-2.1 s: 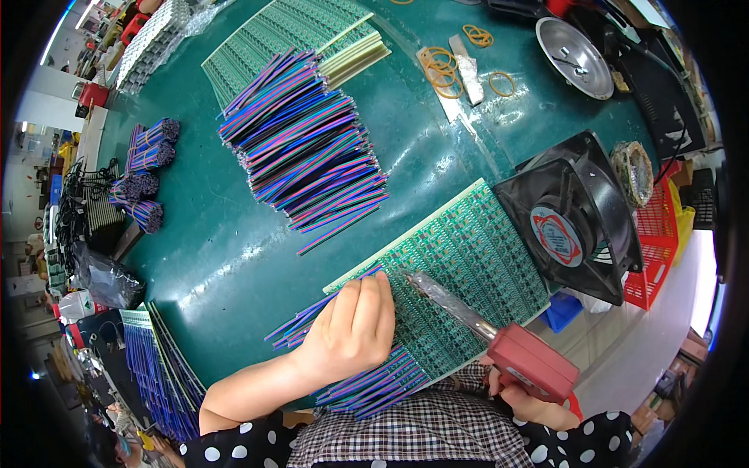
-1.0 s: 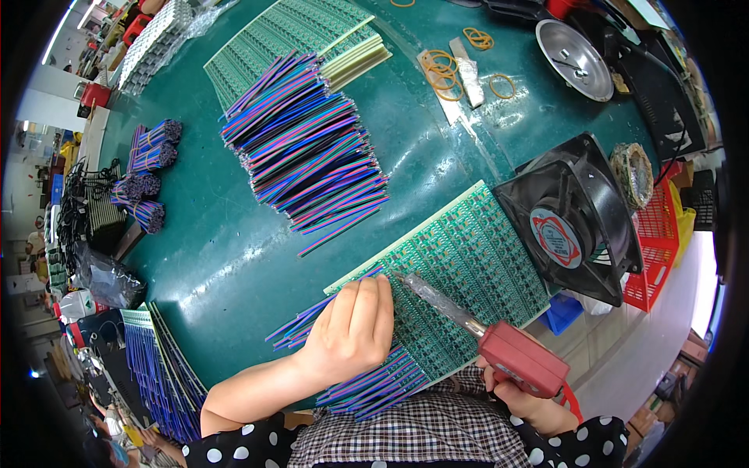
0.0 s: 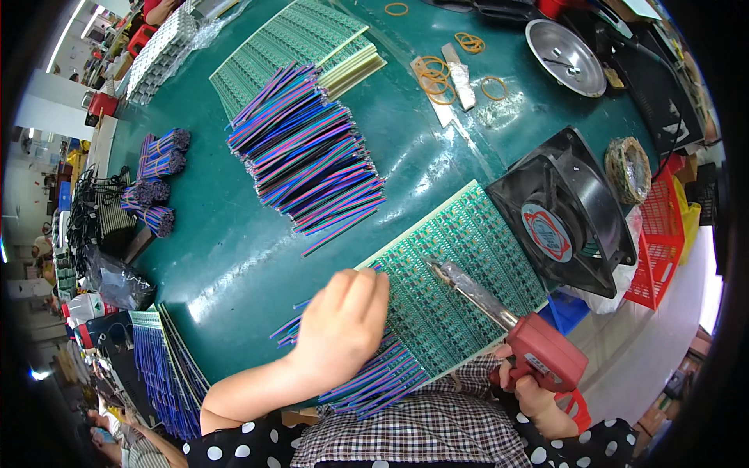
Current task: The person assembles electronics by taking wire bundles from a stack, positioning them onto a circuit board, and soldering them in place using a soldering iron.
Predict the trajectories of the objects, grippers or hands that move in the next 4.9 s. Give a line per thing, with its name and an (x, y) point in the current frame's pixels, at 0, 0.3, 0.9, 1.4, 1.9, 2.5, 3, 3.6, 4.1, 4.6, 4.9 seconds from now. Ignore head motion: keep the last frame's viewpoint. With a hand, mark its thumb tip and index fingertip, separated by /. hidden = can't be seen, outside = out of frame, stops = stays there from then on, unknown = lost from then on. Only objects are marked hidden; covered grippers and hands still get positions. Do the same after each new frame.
red soldering gun: (529, 340) (534, 344) (537, 348) (510, 356) (503, 356) (505, 360) (499, 362) (498, 360) (507, 356) (523, 349) (524, 349)
multicolored ribbon wire: (341, 233) (365, 208) (383, 277) (383, 281) (384, 280) (384, 280) (384, 281) (385, 281) (385, 281) (381, 291) hidden
left hand: (370, 301)/(376, 276) (351, 232)/(351, 219) (376, 304)/(383, 284) (373, 305)/(385, 283) (374, 304)/(384, 284) (374, 308)/(387, 284) (376, 312)/(389, 285) (377, 309)/(388, 285) (376, 308)/(389, 284) (364, 260)/(374, 235) (364, 204)/(367, 196)
right hand: (502, 387)/(514, 330) (522, 389)/(514, 340) (525, 390)/(520, 341) (480, 394)/(486, 359) (476, 396)/(494, 338) (476, 397)/(494, 344) (471, 399)/(492, 345) (468, 398)/(496, 339) (482, 396)/(492, 354) (496, 380)/(505, 353) (492, 387)/(503, 350)

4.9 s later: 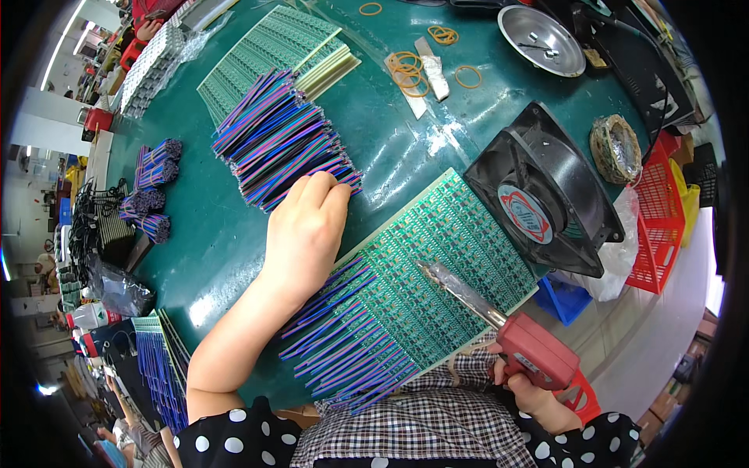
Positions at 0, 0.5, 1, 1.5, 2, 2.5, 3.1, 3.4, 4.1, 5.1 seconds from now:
red soldering gun: (520, 339) (521, 341) (522, 346) (508, 353) (501, 355) (505, 356) (499, 356) (492, 360) (497, 362) (521, 349)
multicolored ribbon wire: (345, 181) (338, 212) (363, 271) (372, 283) (373, 282) (373, 281) (374, 281) (373, 282) (371, 284) hidden
multicolored ribbon wire: hidden hidden (331, 218) (331, 218) (331, 218) (331, 218) (331, 218) (331, 218) (331, 218) (291, 228)
left hand: (343, 200)/(345, 192) (320, 225)/(321, 214) (345, 290)/(355, 270) (362, 308)/(373, 283) (363, 310)/(373, 283) (362, 307)/(374, 282) (363, 311)/(375, 283) (364, 310)/(376, 283) (364, 308)/(375, 284) (347, 231)/(357, 207)
right hand: (489, 379)/(499, 341) (493, 381)/(499, 343) (487, 381)/(499, 347) (478, 392)/(483, 358) (471, 396)/(487, 348) (473, 396)/(491, 344) (475, 394)/(490, 340) (464, 394)/(488, 342) (468, 402)/(490, 348) (485, 383)/(501, 347)

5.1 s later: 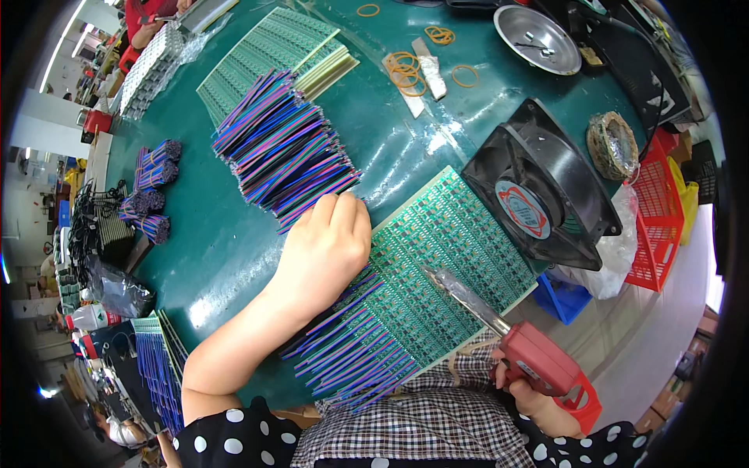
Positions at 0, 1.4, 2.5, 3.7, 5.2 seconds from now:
red soldering gun: (522, 347) (496, 361) (512, 363) (525, 353) (506, 369)
multicolored ribbon wire: (293, 227) (378, 288) (378, 288) hidden hidden
multicolored ribbon wire: hidden (318, 214) (318, 214) (387, 296) (385, 297)
left hand: (349, 230)/(359, 206) (373, 309)/(377, 292) (376, 309)/(380, 291) (377, 315)/(389, 299) (379, 319)/(388, 299)
right hand: (486, 382)/(502, 345) (468, 396)/(489, 346) (488, 398)/(496, 375) (493, 386)/(509, 348) (478, 413)/(497, 361)

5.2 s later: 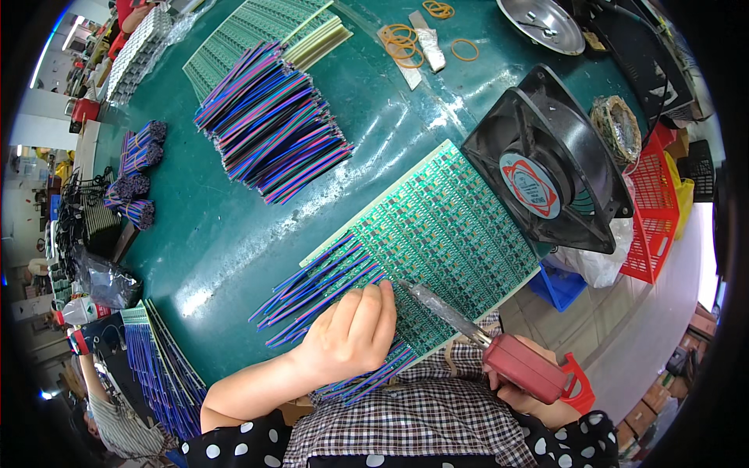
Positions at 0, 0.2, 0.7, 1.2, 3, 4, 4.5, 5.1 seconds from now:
red soldering gun: (504, 357) (500, 357) (521, 348) (500, 346) (525, 331) (519, 347) (509, 354) (503, 356)
multicolored ribbon wire: hidden hidden hidden hidden (314, 161) (383, 287) stops
left hand: (370, 305)/(379, 283) (370, 304)/(379, 283) (368, 308)/(379, 284) (369, 307)/(378, 284) (307, 172)/(311, 162) (376, 310)/(387, 297) (373, 317)/(386, 291) (372, 317)/(385, 290)
right hand: (476, 402)/(495, 348) (477, 398)/(491, 341) (487, 388)/(505, 335) (472, 384)/(487, 334) (489, 366)/(510, 325) (486, 381)/(504, 338) (482, 392)/(500, 339) (483, 395)/(494, 342)

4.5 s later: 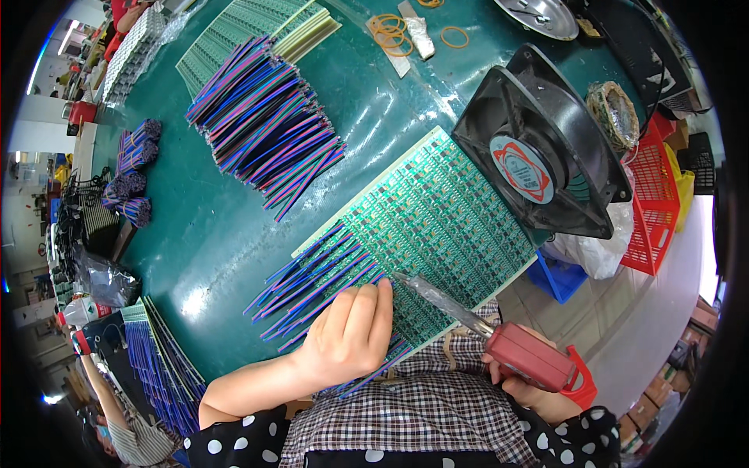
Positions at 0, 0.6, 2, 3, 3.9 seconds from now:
red soldering gun: (508, 346) (502, 348) (505, 355) (502, 354) (530, 337)
left hand: (368, 309)/(380, 281) (366, 308)/(379, 281) (372, 305)/(376, 281) (371, 304)/(377, 282) (323, 184)/(317, 168)
right hand: (481, 385)/(499, 330) (481, 388)/(493, 333) (481, 397)/(497, 341) (476, 397)/(495, 343) (513, 380)/(513, 321)

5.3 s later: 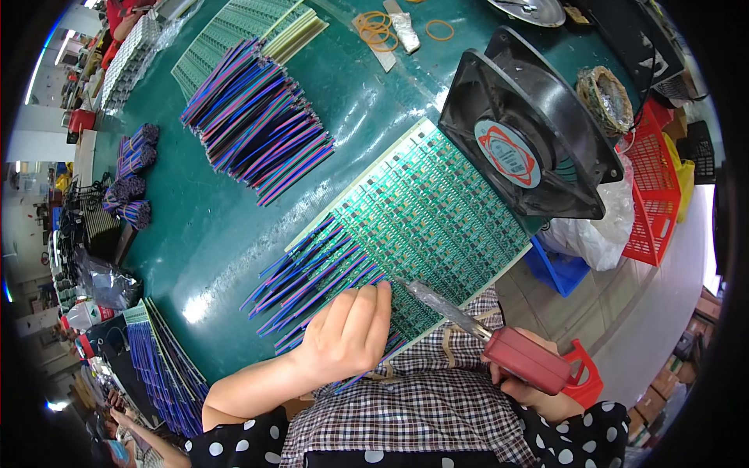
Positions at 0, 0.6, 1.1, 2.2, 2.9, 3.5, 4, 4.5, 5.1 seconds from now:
red soldering gun: (506, 350) (501, 356) (503, 353) (523, 336) (525, 345) (507, 352) stops
multicolored ribbon wire: hidden hidden hidden (319, 151) (388, 292) stops
left hand: (372, 309)/(378, 282) (371, 310)/(381, 282) (373, 305)/(381, 283) (314, 178)/(315, 163) (381, 317)/(390, 295) (380, 311)/(388, 291) stops
right hand: (487, 391)/(496, 335) (478, 399)/(494, 343) (479, 394)/(495, 339) (495, 375)/(506, 325) (490, 379)/(507, 337) (482, 392)/(499, 335) stops

